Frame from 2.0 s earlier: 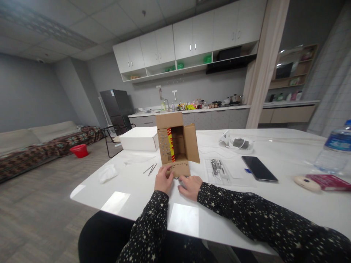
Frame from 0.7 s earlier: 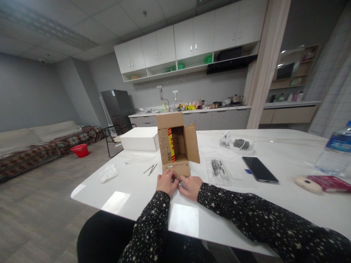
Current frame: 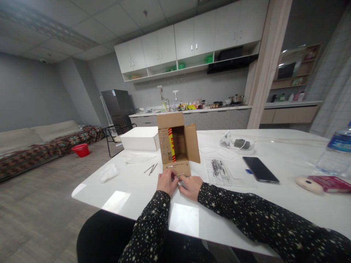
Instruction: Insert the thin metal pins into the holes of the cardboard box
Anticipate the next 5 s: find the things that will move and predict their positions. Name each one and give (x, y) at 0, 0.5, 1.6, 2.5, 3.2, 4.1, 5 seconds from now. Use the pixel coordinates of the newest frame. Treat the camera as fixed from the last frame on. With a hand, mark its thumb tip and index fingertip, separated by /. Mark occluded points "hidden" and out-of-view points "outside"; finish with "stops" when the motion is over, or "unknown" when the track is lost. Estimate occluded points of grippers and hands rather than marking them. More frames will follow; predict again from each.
thin metal pin: (178, 176) (173, 170) (171, 167) (172, 167) (172, 166) hidden hidden
left hand: (175, 177)/(175, 176) (169, 172)/(170, 170) (169, 169)/(171, 167) (170, 170)/(171, 168) (171, 170)/(172, 168) (173, 174)/(174, 166) (176, 177)/(178, 175)

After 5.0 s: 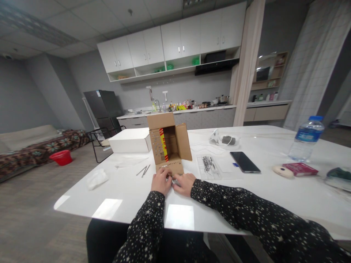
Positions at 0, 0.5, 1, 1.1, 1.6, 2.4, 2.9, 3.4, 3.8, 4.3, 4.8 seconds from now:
thin metal pin: hidden hidden hidden hidden (171, 178) (166, 171) (166, 168) (168, 168) (167, 168) stops
left hand: (169, 176)/(172, 174) (171, 179)/(173, 178) (171, 179)/(172, 178) (171, 179)/(171, 179) (168, 176)/(168, 176) (166, 172)/(164, 172) (166, 172)/(165, 172) (168, 174)/(167, 173) (168, 173)/(166, 173) (167, 171)/(166, 171) (165, 169)/(165, 169)

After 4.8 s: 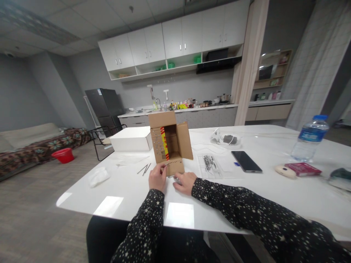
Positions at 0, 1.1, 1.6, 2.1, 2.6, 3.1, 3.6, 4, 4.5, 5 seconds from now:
thin metal pin: hidden hidden hidden hidden (173, 178) (174, 177) (173, 175) (170, 170) (167, 166) (167, 165)
left hand: (166, 168)/(166, 167) (168, 169)/(169, 166) (169, 171)/(170, 167) (172, 175)/(174, 175) (171, 177)/(171, 177) (169, 177)/(170, 177) (169, 175)/(169, 175) (167, 171)/(168, 171) (165, 169)/(166, 167) (165, 168)/(166, 166)

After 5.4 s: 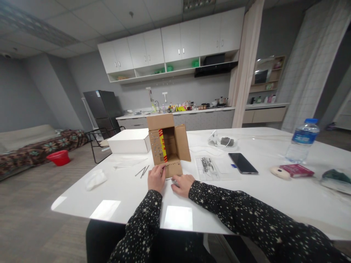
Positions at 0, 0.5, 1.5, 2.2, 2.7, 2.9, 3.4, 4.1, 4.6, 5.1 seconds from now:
left hand: (164, 169)/(166, 166) (164, 169)/(166, 165) (166, 168)/(168, 162) (168, 170)/(169, 162) (170, 171)/(169, 162) (170, 171)/(170, 163) (169, 172)/(170, 164) (169, 179)/(170, 178) (168, 179)/(168, 179) (167, 177)/(167, 178)

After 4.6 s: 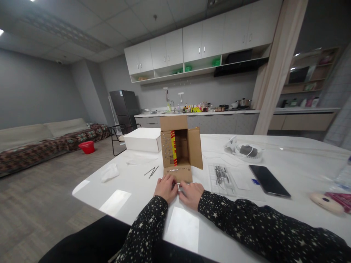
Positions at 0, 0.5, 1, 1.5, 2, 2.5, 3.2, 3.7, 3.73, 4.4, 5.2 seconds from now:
thin metal pin: (178, 184) (178, 183) (173, 175) (170, 174) (170, 173) (171, 173) (174, 173) (176, 171) (176, 171) (179, 167) hidden
left hand: (176, 184)/(176, 184) (175, 182)/(175, 184) (169, 176)/(171, 176) (165, 176)/(167, 173) (166, 176)/(169, 173) (170, 177)/(172, 175) (173, 176)/(176, 174) (175, 174)/(177, 172) (176, 174)/(178, 171) (179, 169)/(180, 165) (177, 174)/(179, 161)

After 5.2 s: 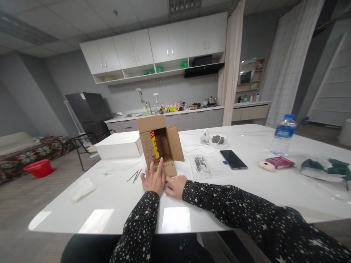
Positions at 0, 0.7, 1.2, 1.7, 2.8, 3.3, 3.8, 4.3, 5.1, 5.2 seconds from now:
left hand: (162, 172)/(161, 159) (163, 173)/(163, 163) (163, 174)/(164, 165) (163, 174)/(164, 166) (167, 177)/(169, 177) (167, 179)/(169, 178) (168, 178)/(168, 178) (170, 182)/(170, 181) (168, 182)/(167, 183) (167, 182)/(167, 183)
right hand: (166, 188)/(169, 184) (166, 188)/(168, 183) (166, 188)/(168, 183) (166, 188)/(168, 183) (167, 187)/(170, 187) (166, 187)/(170, 188) (171, 173)/(172, 179) (170, 175)/(171, 180) (169, 177)/(170, 181) (169, 177)/(170, 181)

